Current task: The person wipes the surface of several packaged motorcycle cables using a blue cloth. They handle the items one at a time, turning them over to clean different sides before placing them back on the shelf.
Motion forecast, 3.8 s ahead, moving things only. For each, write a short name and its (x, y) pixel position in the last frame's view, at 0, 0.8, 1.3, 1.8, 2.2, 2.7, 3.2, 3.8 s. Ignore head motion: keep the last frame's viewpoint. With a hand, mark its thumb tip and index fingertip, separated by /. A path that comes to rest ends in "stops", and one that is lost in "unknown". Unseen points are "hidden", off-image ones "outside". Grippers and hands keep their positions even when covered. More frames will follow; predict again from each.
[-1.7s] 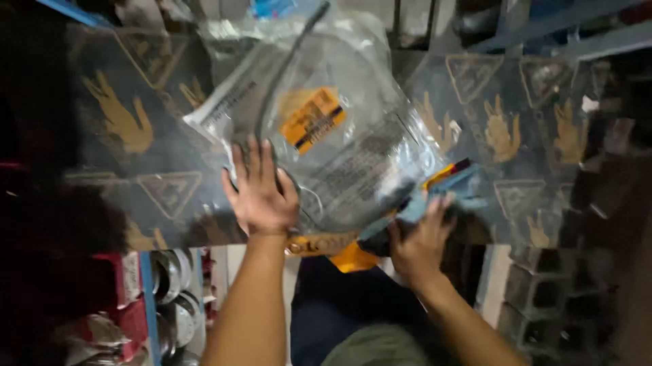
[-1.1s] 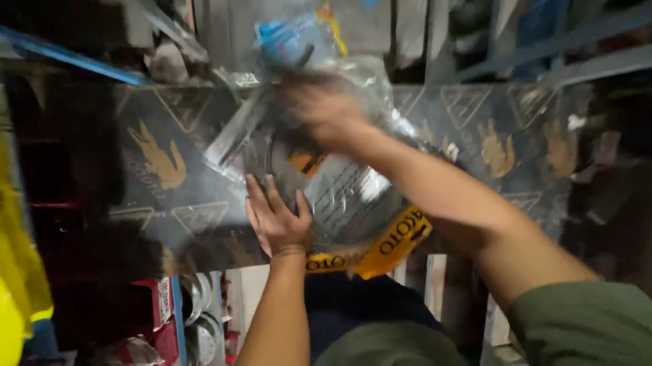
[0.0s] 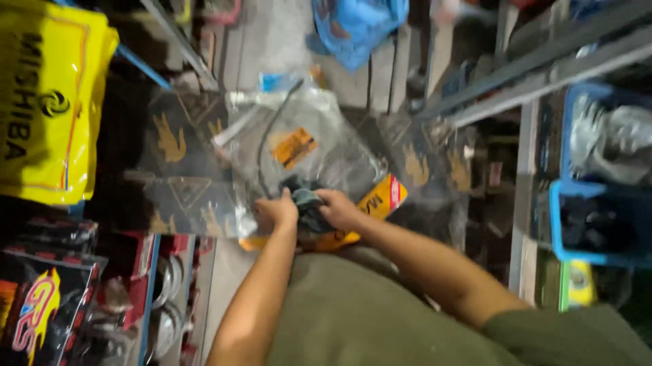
blue cloth: (308, 203) (309, 187) stops
clear Makoto cable packet with orange label: (301, 163) (215, 236) outside outside hidden hidden hidden hidden
left hand: (286, 190)/(267, 201) (201, 326)/(167, 318) outside outside unknown
right hand: (321, 211)/(309, 202) (289, 179)/(282, 170) outside outside unknown

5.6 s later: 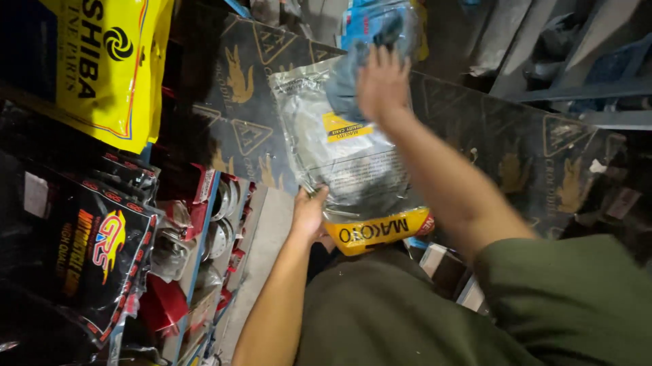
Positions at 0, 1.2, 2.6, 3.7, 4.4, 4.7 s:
blue cloth: (359, 73) (404, 176) (413, 62) (333, 71) (436, 110) (457, 176)
clear Makoto cable packet with yellow label: (348, 158) (416, 123) (404, 128) (413, 114) (400, 113) (389, 112)
left hand: (324, 190)/(324, 185) (375, 173)/(354, 142) (376, 153)/(364, 120) (374, 161)/(357, 128) (363, 157)/(356, 123) (362, 150)/(355, 123)
right hand: (352, 79)/(362, 55) (382, 214)/(390, 203) (412, 68)/(434, 44) (341, 71)/(330, 55) (418, 104)/(423, 81) (458, 174)/(475, 156)

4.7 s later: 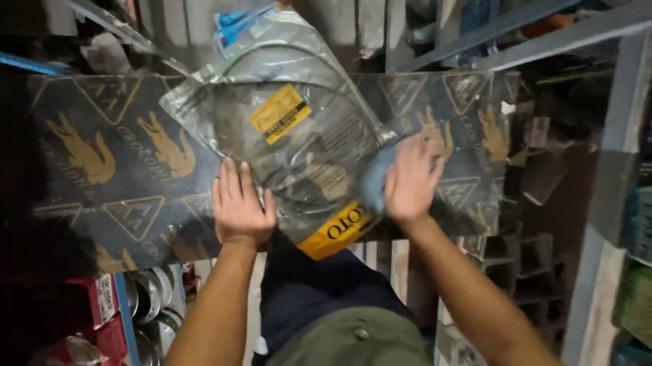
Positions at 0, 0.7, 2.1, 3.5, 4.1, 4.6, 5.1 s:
blue cloth: (385, 175) (357, 217) hidden outside stops
clear Makoto cable packet with yellow label: (285, 132) (273, 162) outside hidden outside stops
left hand: (268, 189)/(245, 163) (259, 206)/(216, 209) outside unknown
right hand: (384, 173)/(394, 149) (361, 197)/(362, 170) outside unknown

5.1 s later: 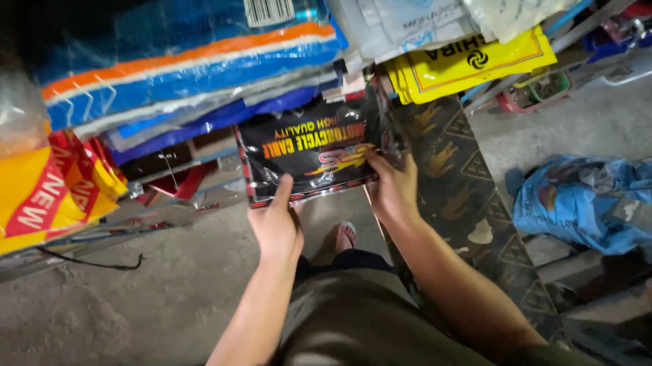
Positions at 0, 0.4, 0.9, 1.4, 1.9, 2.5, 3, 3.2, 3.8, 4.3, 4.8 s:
blue cloth: (403, 268) (403, 268) (403, 268) (403, 268) (403, 268) outside (580, 273) outside (572, 199) (618, 231) (514, 219)
black and silver GRS motorcycle cable packet: (316, 142) (320, 151) (301, 133) (370, 252) (446, 230) (453, 238) (469, 233) (460, 232) (464, 226) (452, 234) (436, 243)
stack of black GRS cable packets: (316, 155) (320, 163) (304, 139) (372, 233) (437, 213) (443, 220) stops
left hand: (289, 168)/(270, 166) (250, 182)/(259, 184) (255, 191)/(255, 174) (297, 265)/(309, 243) (390, 229)/(390, 215) (408, 241)/(408, 222) (420, 234)/(448, 210) (428, 234)/(445, 208) (416, 226)/(443, 201) (402, 221)/(417, 195) (392, 211)/(390, 213)
right hand: (362, 146)/(374, 145) (369, 153)/(395, 133) (314, 169)/(333, 158) (344, 299)/(356, 305) (427, 267)/(432, 276) (516, 352)/(514, 343) (448, 238)/(479, 228) (492, 222)/(525, 215) (444, 226)/(465, 219) (486, 218)/(505, 211) (444, 201)/(453, 188)

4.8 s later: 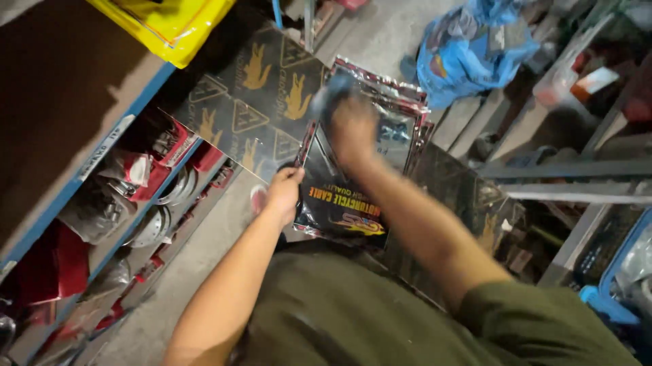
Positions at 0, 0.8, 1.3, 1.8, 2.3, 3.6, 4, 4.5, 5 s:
blue cloth: (338, 99) (361, 202) (397, 127) (366, 93) (506, 152) (341, 157) (421, 149) (460, 234) (332, 138)
black and silver GRS motorcycle cable packet: (359, 168) (351, 162) (354, 157) (345, 155) (374, 155) (365, 158) (363, 169) (405, 182) (367, 139)
left hand: (298, 168)/(301, 171) (311, 161)/(313, 154) (308, 163)/(311, 162) (296, 165)/(298, 153) (359, 204)/(365, 172) (317, 177)/(311, 146) (323, 173)/(314, 170) (372, 240)/(389, 218) (316, 151)/(311, 137)
right hand: (337, 127)/(335, 109) (350, 216)/(356, 200) (381, 142)/(393, 127) (366, 121)/(367, 106) (482, 181)/(489, 176) (335, 191)/(332, 179) (390, 169)/(400, 153) (432, 217)/(444, 206) (330, 177)/(334, 161)

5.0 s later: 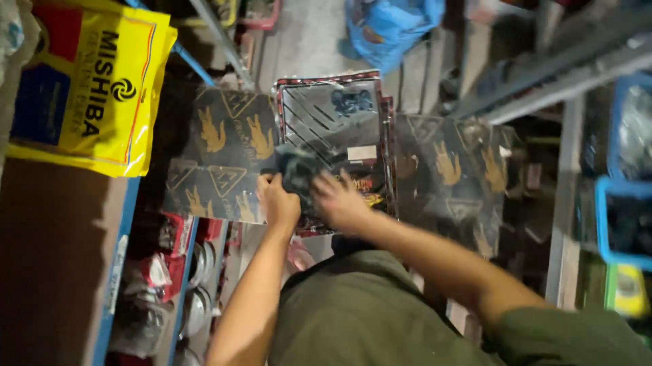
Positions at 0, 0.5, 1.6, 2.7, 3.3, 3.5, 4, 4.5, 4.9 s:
blue cloth: (301, 171) (278, 150) hidden (389, 214) (398, 213) (351, 224) (307, 164) (274, 111) (300, 224)
black and silver GRS motorcycle cable packet: (334, 147) (337, 146) (183, 255) (144, 326) (58, 354) stops
stack of black GRS cable packets: (344, 158) (344, 158) (344, 158) (344, 158) (328, 180) (326, 171) (327, 156) (326, 174) (318, 174)
left hand: (296, 185)/(285, 175) (298, 187)/(288, 182) (176, 338)/(156, 336) (189, 349)/(203, 336) (294, 196)/(273, 188) (293, 192)/(273, 185) (281, 189)/(269, 190) (279, 194)/(269, 199) (275, 200)/(268, 207)
right hand: (319, 202)/(315, 186) (290, 160)/(280, 150) (282, 222)/(275, 215) (201, 241)/(212, 241) (361, 215)/(368, 199) (343, 217)/(323, 217) (310, 184)/(289, 162) (277, 128)/(273, 113) (309, 225)/(292, 212)

